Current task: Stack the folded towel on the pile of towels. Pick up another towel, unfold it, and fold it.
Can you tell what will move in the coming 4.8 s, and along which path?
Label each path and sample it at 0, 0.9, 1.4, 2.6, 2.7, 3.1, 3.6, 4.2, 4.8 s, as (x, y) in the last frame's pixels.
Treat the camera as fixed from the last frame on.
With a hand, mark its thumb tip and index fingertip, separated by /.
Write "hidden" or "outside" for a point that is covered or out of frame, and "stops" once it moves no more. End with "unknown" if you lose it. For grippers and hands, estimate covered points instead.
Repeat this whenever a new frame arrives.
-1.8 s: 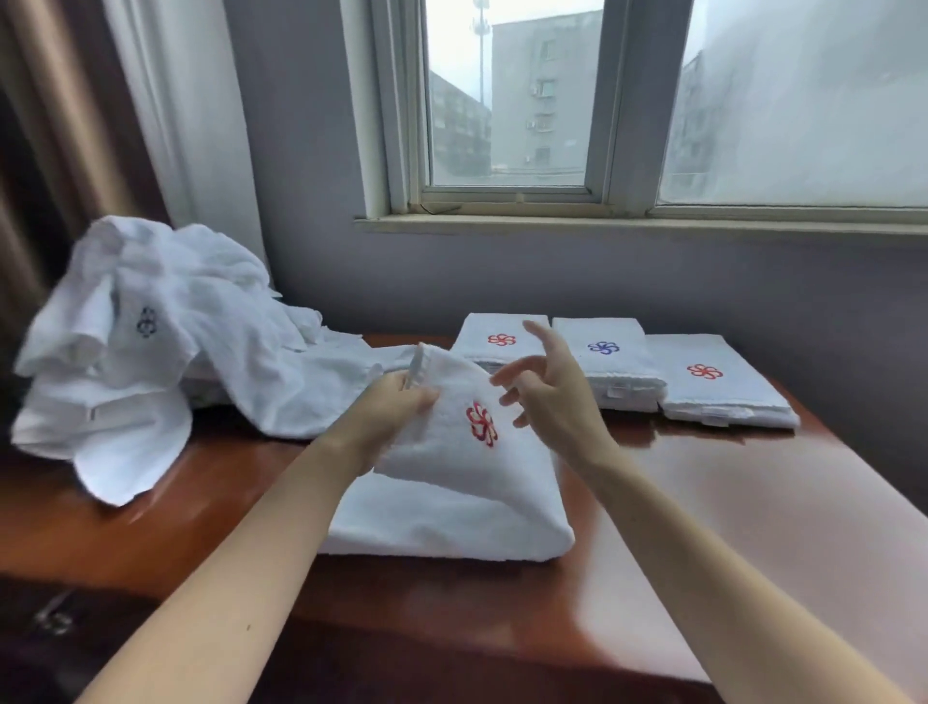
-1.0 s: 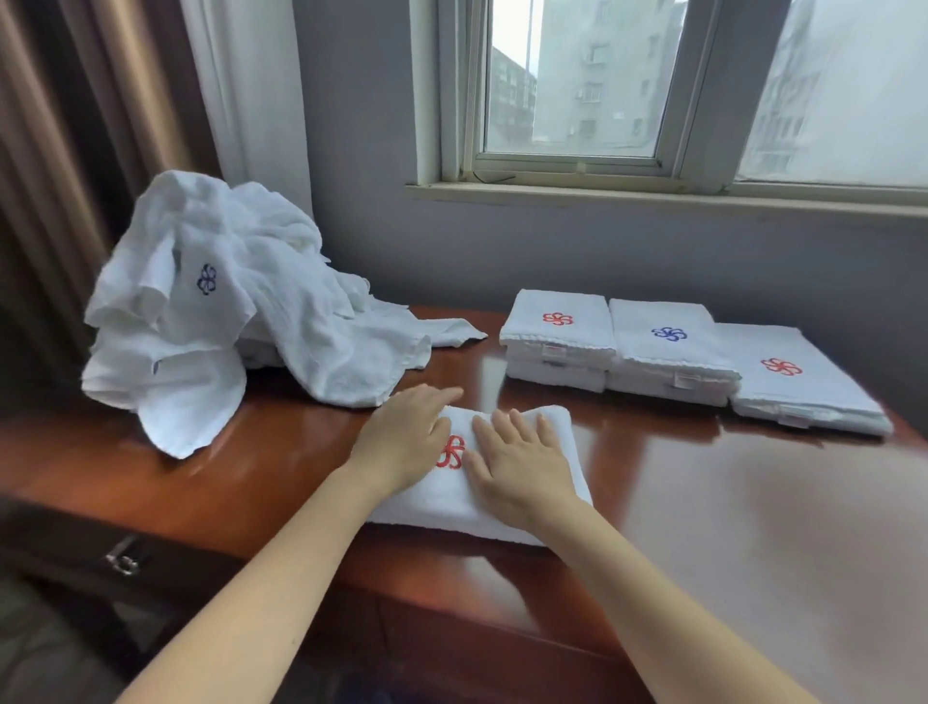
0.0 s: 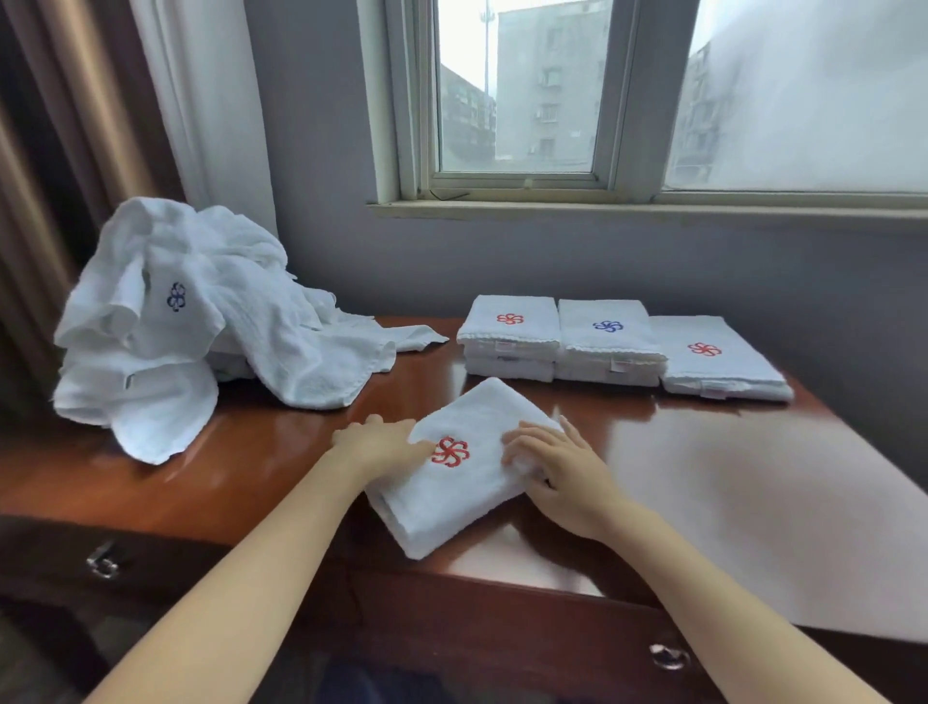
white towel with red flower logo: (461, 464) (522, 469) (543, 448) (694, 343) (687, 351) (686, 350) (702, 336) stops
left hand: (428, 438)/(416, 427) (468, 491)/(482, 425) (489, 479)/(508, 400) (667, 341)/(672, 298) (661, 347)/(674, 318) (694, 345)/(674, 338) (624, 354)/(617, 326) (344, 372)/(345, 346) (293, 407)/(303, 375)
right hand: (529, 474)/(507, 464) (596, 481)/(571, 437) (613, 486)/(601, 409) (761, 341)/(749, 306) (753, 348)/(740, 321) (755, 346)/(746, 331) (663, 348)/(651, 317) (391, 357)/(381, 329) (338, 390)/(330, 395)

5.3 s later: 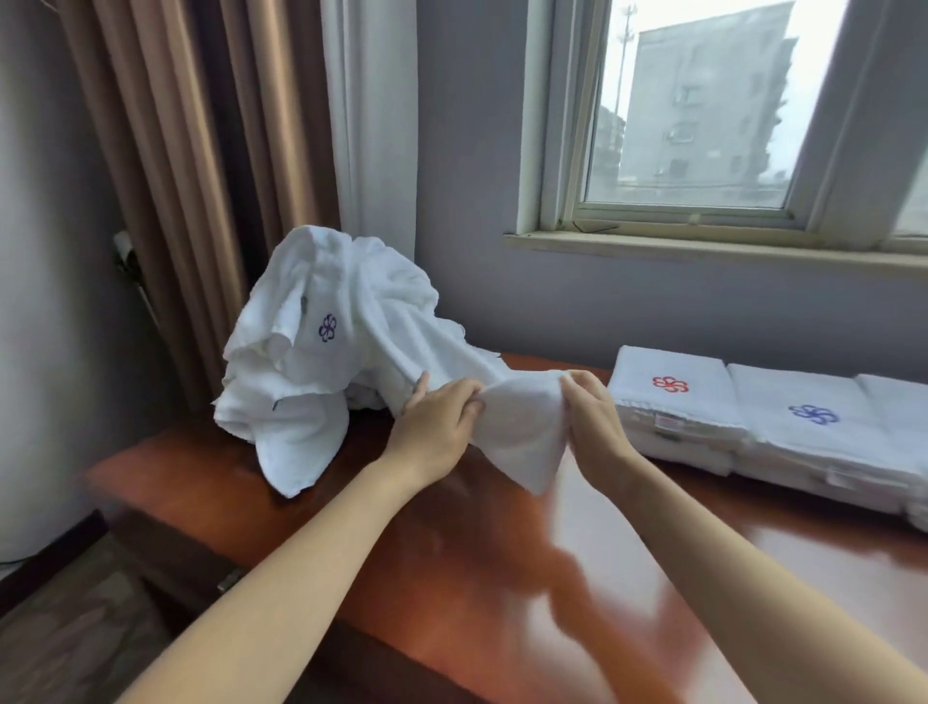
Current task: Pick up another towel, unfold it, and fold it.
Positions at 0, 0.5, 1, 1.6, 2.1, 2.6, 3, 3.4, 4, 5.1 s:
white towel with purple flower logo: (457, 385) (571, 490) (718, 544) (723, 560) (790, 630) (776, 641) (767, 654) (826, 675) (797, 701) (675, 607)
left hand: (474, 394)/(479, 407) (698, 516)/(684, 532) (740, 561)/(732, 537) (666, 519)/(640, 521) (752, 455)/(745, 433) (853, 620)/(833, 558) outside/(907, 618) (758, 502)/(749, 506) (587, 479)/(554, 498) (462, 480)/(459, 444)
right hand: (559, 381)/(547, 385) (814, 494)/(828, 516) outside (793, 554)/(802, 561) outside/(920, 472) (897, 633)/(897, 594) outside (864, 577)/(832, 541) (659, 452)/(661, 455) (542, 441)/(520, 425)

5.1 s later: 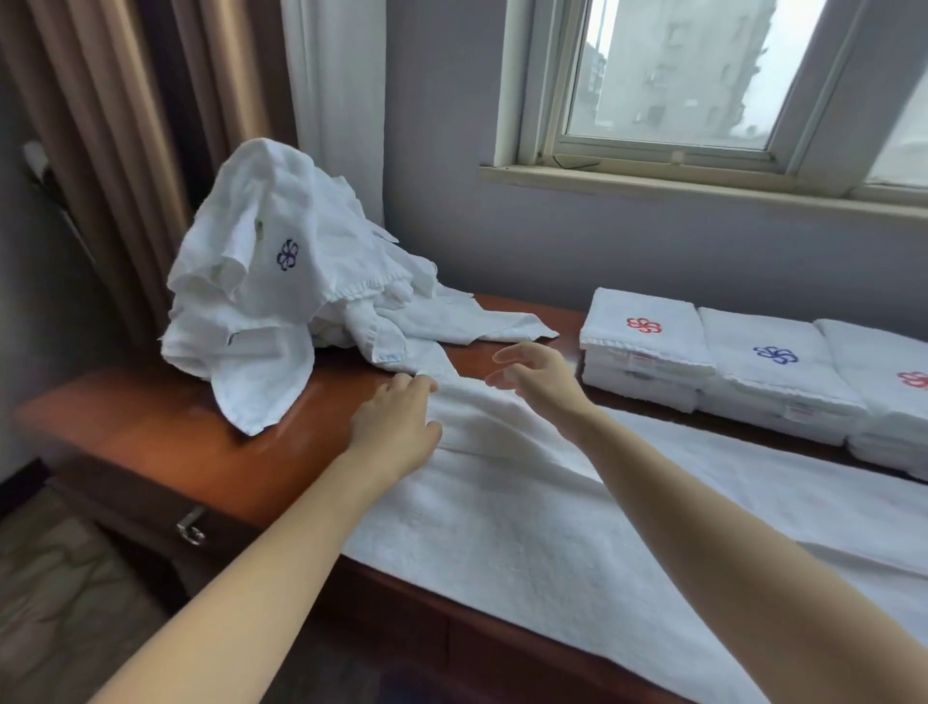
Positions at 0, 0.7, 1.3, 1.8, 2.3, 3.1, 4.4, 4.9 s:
white towel with purple flower logo: (638, 530) (694, 560) (675, 557) (645, 546) (676, 540) (739, 535) (751, 563) (779, 581)
left hand: (435, 416)/(432, 381) (434, 400)/(468, 390) (526, 449)/(513, 412) (722, 494)/(729, 468) outside outside outside outside
right hand: (517, 378)/(495, 362) (552, 406)/(545, 409) (571, 456)/(560, 434) (810, 511)/(774, 479) outside outside outside outside

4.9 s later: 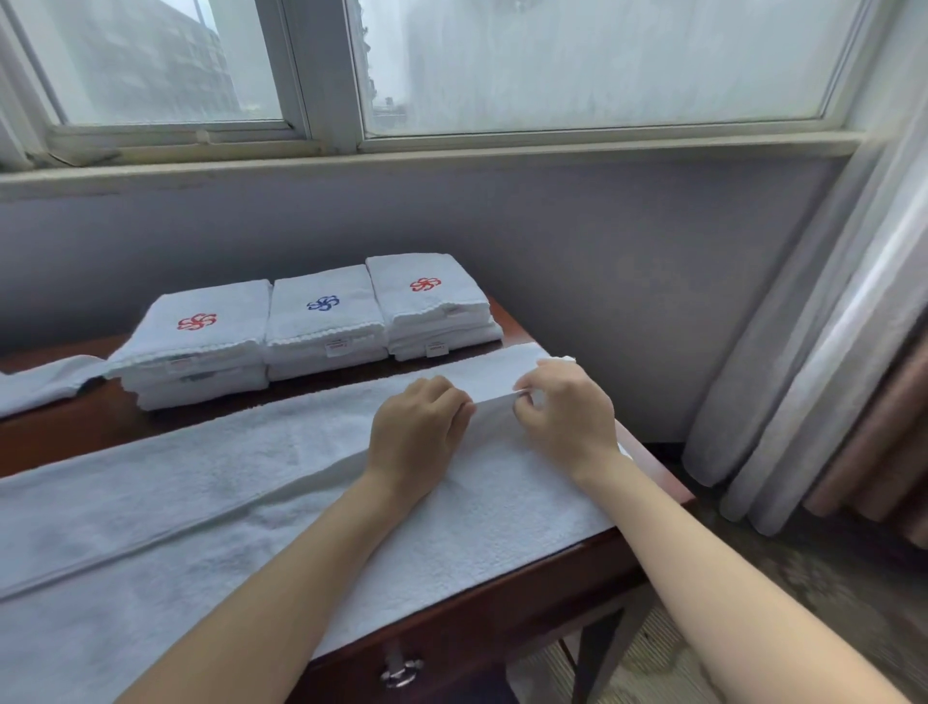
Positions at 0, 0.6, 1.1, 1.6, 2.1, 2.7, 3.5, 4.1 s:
white towel with purple flower logo: (261, 523) (261, 519) (247, 525) (247, 525) (247, 525) (222, 528) (272, 466) (273, 490)
left hand: (466, 403)/(457, 411) (431, 408)/(426, 376) (435, 405)/(438, 382) (481, 590)/(485, 475) (455, 609)/(459, 581) (383, 479)/(383, 477) (391, 393)/(397, 385) (441, 391)/(440, 384)
right hand: (530, 400)/(520, 398) (445, 394)/(436, 366) (462, 389)/(454, 373) (501, 460)/(483, 436) (492, 610)/(482, 540) (548, 432)/(542, 425) (472, 386)/(456, 348) (484, 393)/(484, 365)

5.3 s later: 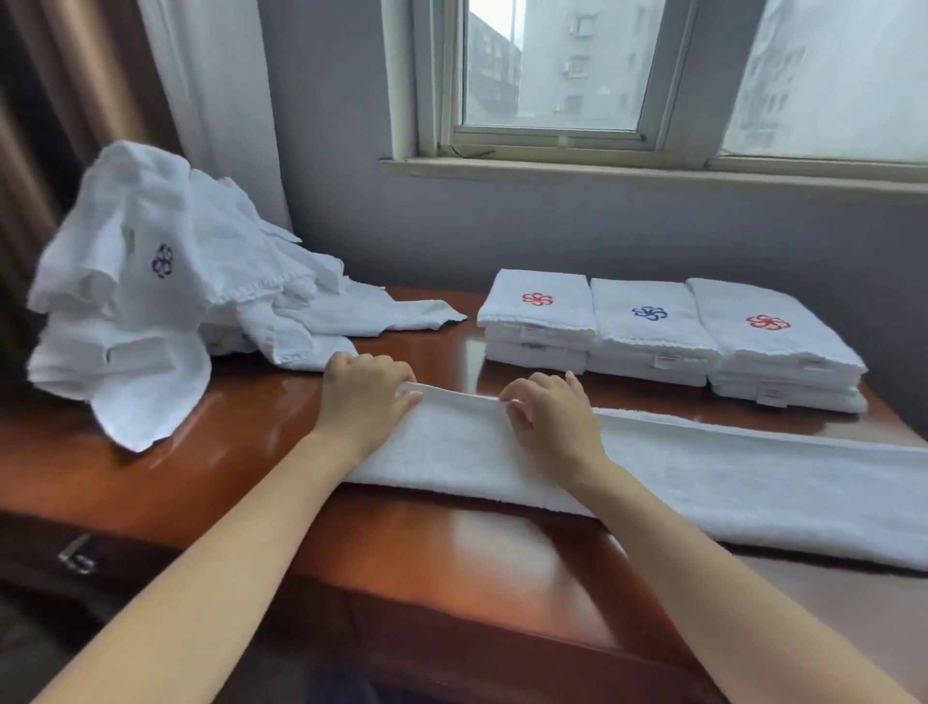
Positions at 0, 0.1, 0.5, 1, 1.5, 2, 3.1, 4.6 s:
white towel with purple flower logo: (645, 472) (645, 471) (613, 467) (533, 464) (518, 469) (482, 457) (484, 462) (419, 450)
left hand: (419, 383)/(412, 380) (404, 385)/(419, 371) (479, 423)/(470, 390) (361, 424)/(366, 389) (536, 434)/(532, 399) (712, 481)/(698, 435) (765, 417)/(759, 396) (556, 441)/(538, 400)
right hand: (516, 402)/(503, 400) (514, 410)/(501, 403) (492, 413)/(492, 388) (380, 411)/(386, 392) (556, 437)/(555, 407) (742, 459)/(740, 429) (735, 390)/(731, 386) (570, 435)/(572, 404)

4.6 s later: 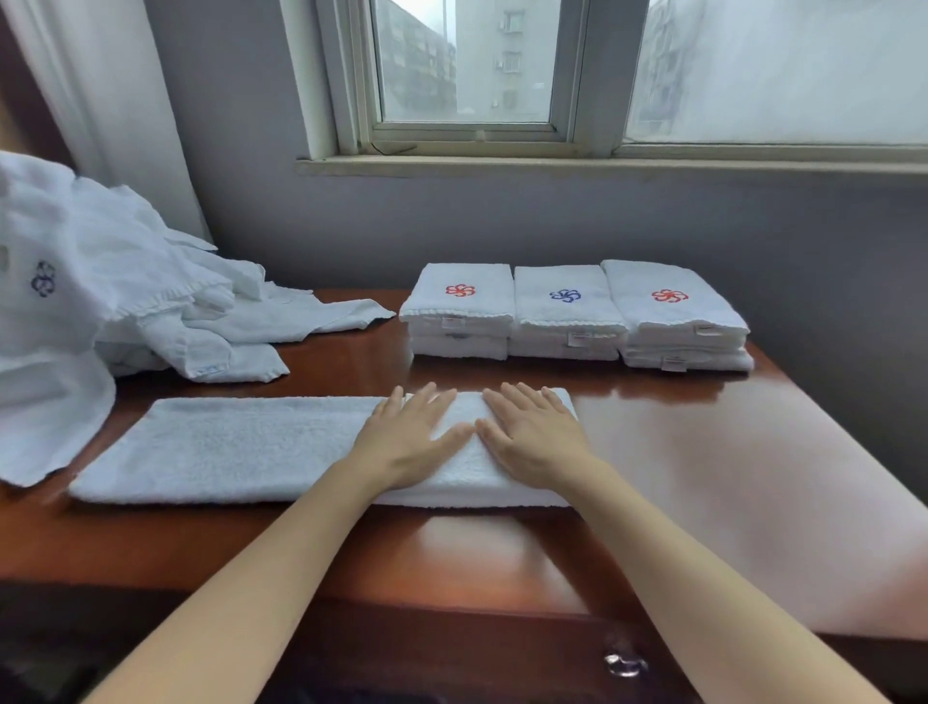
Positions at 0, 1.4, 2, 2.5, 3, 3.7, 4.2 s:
white towel with purple flower logo: (334, 450) (475, 434) (503, 430) (495, 435) (528, 432) (588, 418) (581, 433)
left hand: (467, 423)/(453, 387) (422, 416)/(414, 386) (293, 409)/(267, 390) (292, 405)/(272, 403) (345, 340)/(330, 312) (593, 352)/(590, 335) (636, 421)/(608, 377)
right hand: (482, 416)/(486, 387) (474, 427)/(493, 388) (345, 424)/(354, 390) (346, 427)/(351, 395) (371, 333)/(360, 342) (677, 381)/(657, 356) (700, 396)/(693, 331)

